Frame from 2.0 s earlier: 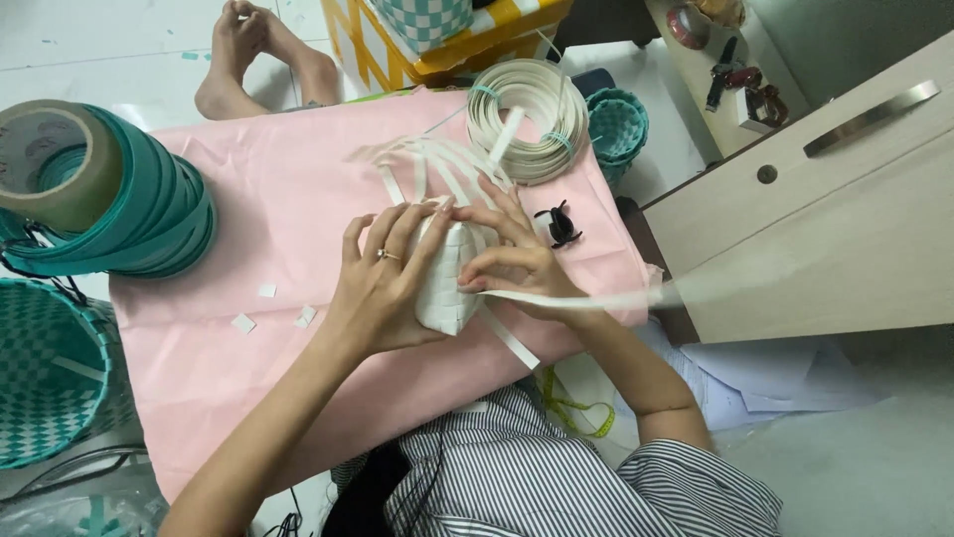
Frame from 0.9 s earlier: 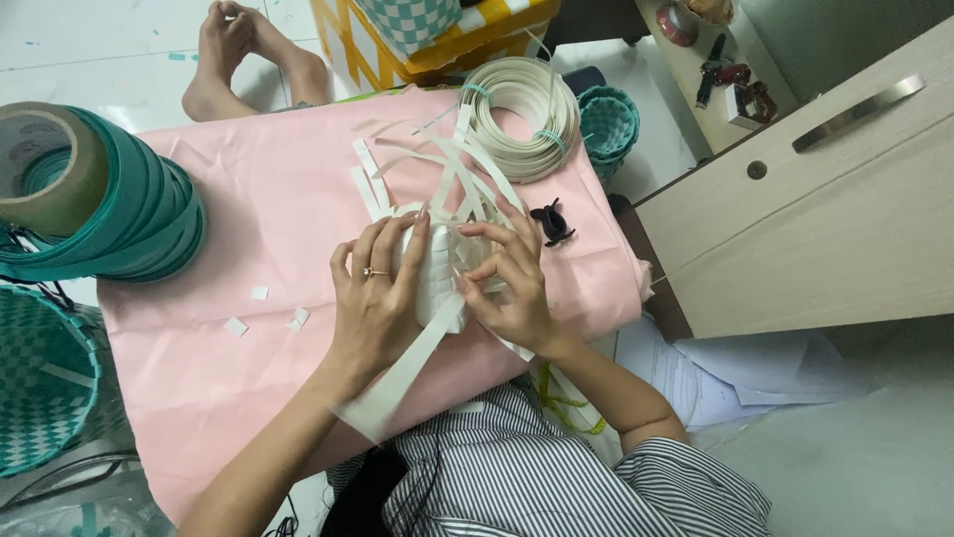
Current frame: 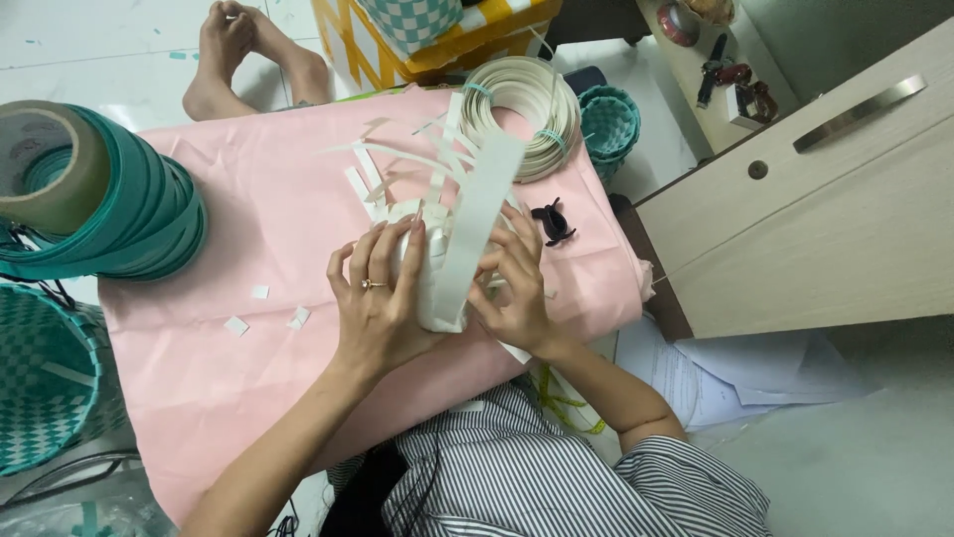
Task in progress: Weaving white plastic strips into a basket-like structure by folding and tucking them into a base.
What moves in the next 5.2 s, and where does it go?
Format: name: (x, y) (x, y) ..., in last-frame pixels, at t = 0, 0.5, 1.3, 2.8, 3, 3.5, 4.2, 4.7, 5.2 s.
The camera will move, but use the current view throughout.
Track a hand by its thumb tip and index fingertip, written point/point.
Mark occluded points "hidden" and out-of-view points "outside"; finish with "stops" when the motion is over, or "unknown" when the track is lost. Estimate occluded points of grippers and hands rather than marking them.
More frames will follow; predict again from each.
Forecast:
white woven plastic-strip basket: (435, 265) (428, 261) (430, 254) (366, 255) (356, 243) (356, 235) (331, 214) stops
left hand: (455, 302)/(426, 222) (411, 250)/(424, 223) (447, 280)/(417, 216) (375, 283)/(316, 221) (350, 264)/(304, 231) (332, 251)/(336, 244) (356, 271)/(292, 210) (359, 258)/(285, 197) (333, 287)/(299, 198)
right hand: (458, 275)/(474, 278) (449, 277)/(458, 285) (463, 288)/(444, 269) (427, 258)/(428, 223) (488, 183)/(530, 144) (473, 186)/(402, 192) (359, 334)/(339, 321) (351, 313)/(338, 303) (358, 309)/(344, 303)

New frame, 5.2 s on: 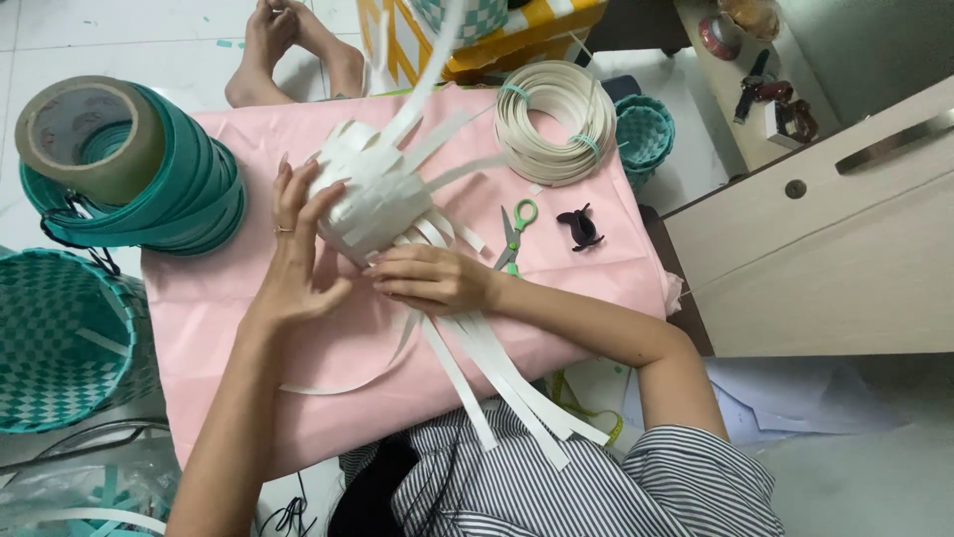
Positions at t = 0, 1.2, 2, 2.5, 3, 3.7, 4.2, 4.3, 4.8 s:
white woven plastic-strip basket: (370, 194) (362, 182) (352, 182) (346, 192) (357, 202) (361, 195) (379, 195) stops
left hand: (367, 269)/(341, 180) (364, 209)/(348, 155) (380, 201)/(313, 144) (360, 205)/(325, 152) (347, 207)/(336, 161) (386, 249)/(323, 151) (414, 270)/(353, 146) (417, 263)/(356, 147) (411, 249)/(354, 145)
right hand: (391, 293)/(377, 286) (437, 170)/(425, 165) (423, 167)/(439, 153) (395, 188)/(408, 167) (362, 229)/(367, 204) (379, 244)/(390, 248) (413, 210)/(417, 215) (409, 216)/(416, 218) (422, 208)/(427, 214)

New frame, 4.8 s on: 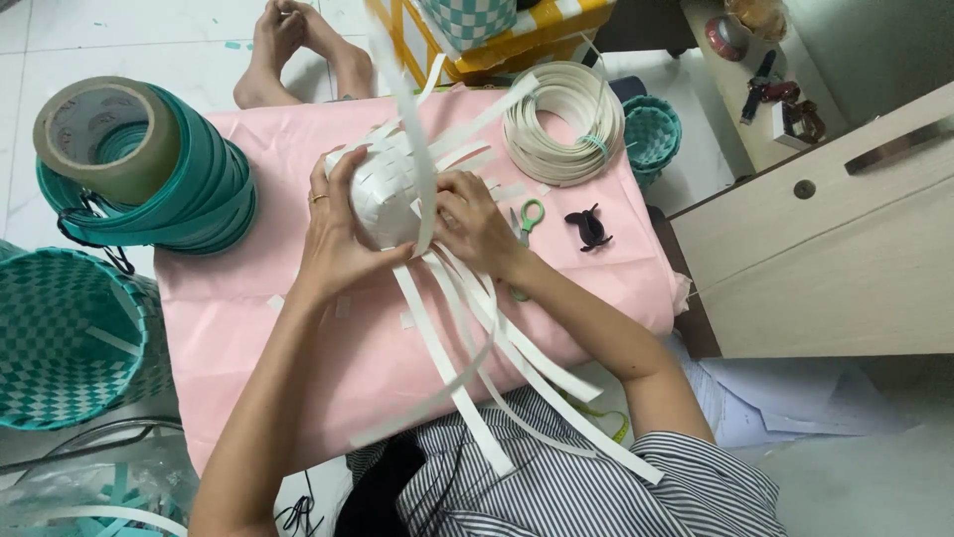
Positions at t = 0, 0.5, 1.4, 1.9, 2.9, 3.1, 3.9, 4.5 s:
left hand: (418, 248)/(363, 144) (417, 248)/(362, 145) (418, 251)/(360, 148) (422, 254)/(360, 149) (399, 223)/(341, 155) (397, 225)/(339, 149) (373, 215)/(354, 165) (378, 217)/(348, 155)
right hand: (430, 207)/(435, 213) (426, 218)/(427, 210) (405, 215)/(415, 215) (414, 213)/(401, 210) (450, 178)/(450, 181) (442, 202)/(443, 191) (435, 201)/(439, 200) (406, 268)/(402, 176)

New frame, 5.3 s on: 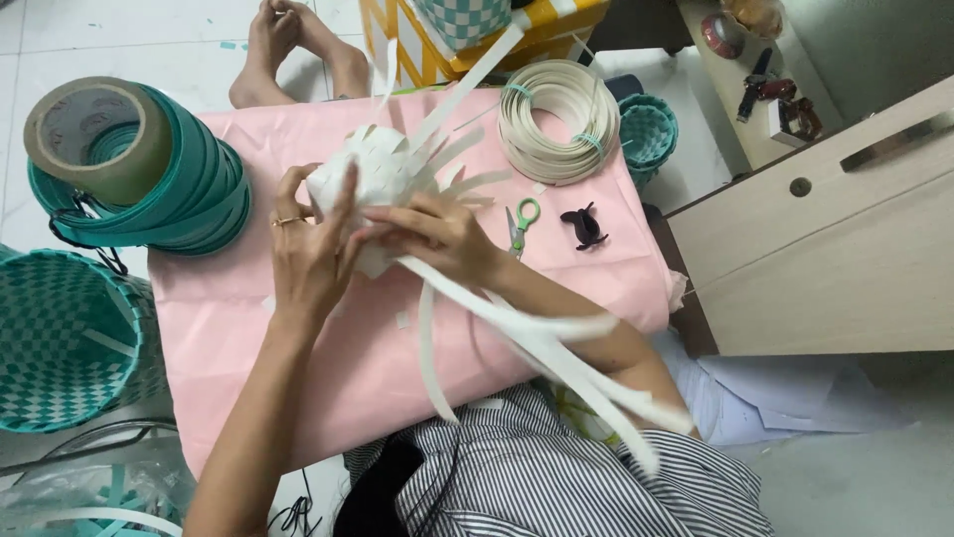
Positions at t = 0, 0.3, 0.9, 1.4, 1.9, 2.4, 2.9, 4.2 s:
white woven plastic-strip basket: (370, 186) (379, 166) (391, 143) (375, 220) (391, 231) stops
left hand: (381, 228)/(359, 164) (363, 245)/(352, 164) (362, 198)/(402, 149) (372, 281)/(394, 157) (396, 285)/(391, 163) (426, 282)/(376, 185) (424, 280)/(374, 181) (433, 284)/(376, 188)
right hand: (384, 241)/(369, 211) (387, 224)/(376, 216) (406, 213)/(402, 209) (424, 223)/(413, 214) (411, 221)/(410, 217) (399, 217)/(415, 218) (400, 223)/(403, 219) (417, 213)/(414, 195)

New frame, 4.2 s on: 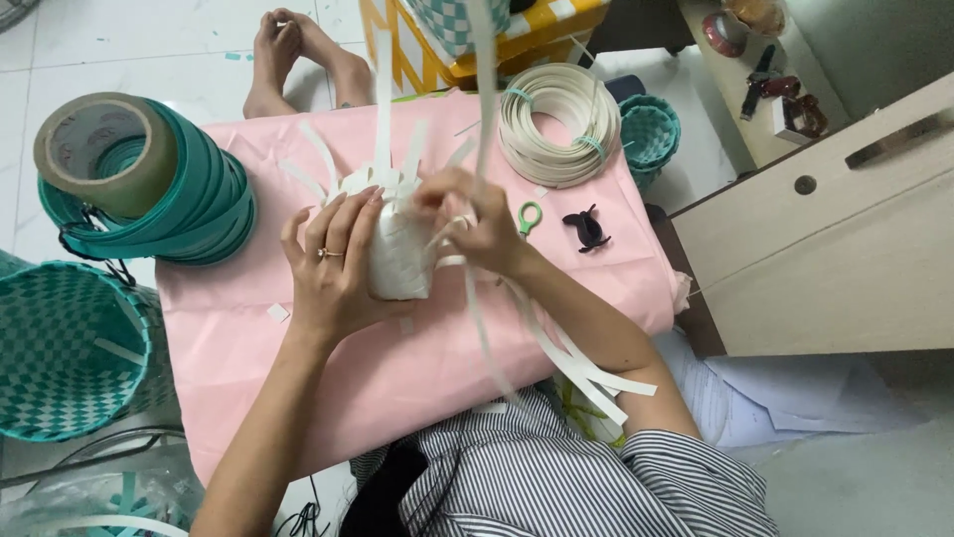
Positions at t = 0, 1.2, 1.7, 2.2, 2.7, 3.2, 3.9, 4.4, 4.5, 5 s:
white woven plastic-strip basket: (392, 239) (392, 164) (363, 193) (353, 196) (374, 207) (384, 219) (387, 233) (394, 232) (394, 236) (388, 231)
left hand: (437, 288)/(380, 194) (398, 270)/(363, 184) (388, 254)/(309, 163) (377, 259)/(293, 160) (389, 268)/(294, 167) (386, 276)/(298, 179) (396, 282)/(316, 183) (358, 277)/(323, 197) (390, 241)/(328, 198) (389, 244)/(332, 188)
right hand: (421, 218)/(418, 201) (434, 197)/(441, 187) (454, 189)/(461, 195) (448, 182)/(441, 154) (442, 193)/(444, 185) (453, 192)/(453, 182) (452, 202)/(456, 187) (451, 179)/(454, 173) (452, 172)/(457, 166) (460, 168)/(469, 150)

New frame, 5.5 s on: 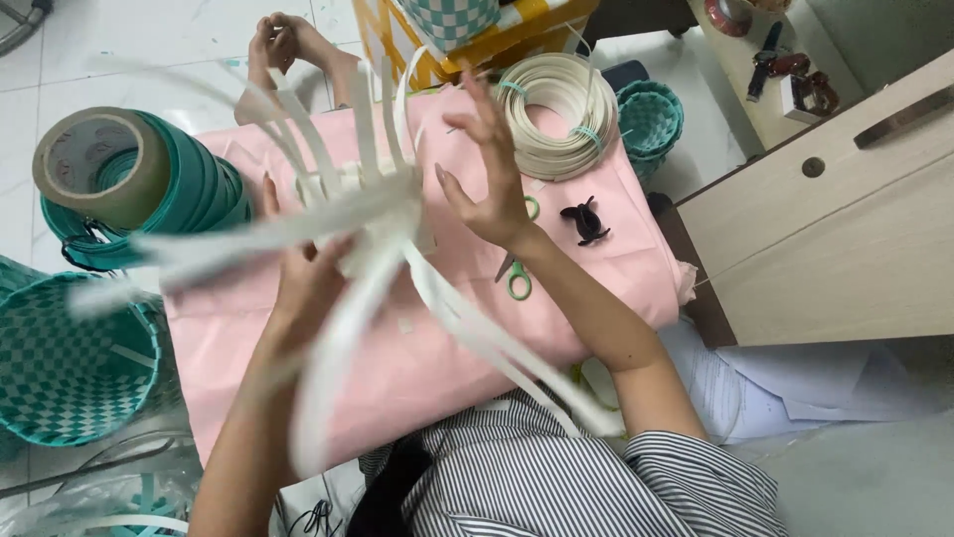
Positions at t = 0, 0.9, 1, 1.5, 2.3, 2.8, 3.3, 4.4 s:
white woven plastic-strip basket: (362, 213) (336, 203) (335, 204) (348, 232) (337, 192) (320, 192) (356, 179) (375, 204)
left hand: (344, 246)/(269, 185) (372, 239)/(247, 194) (355, 282)/(299, 196) (310, 189)/(265, 173) (371, 253)/(287, 168) (351, 236)/(251, 167) (385, 226)/(320, 185) (409, 226)/(343, 168)
right hand: (440, 168)/(442, 123) (404, 212)/(408, 169) (401, 229)/(404, 190) (395, 306)/(386, 309) (449, 346)/(437, 323) (636, 532)/outside (378, 228)/(362, 186) (371, 156)/(358, 149)

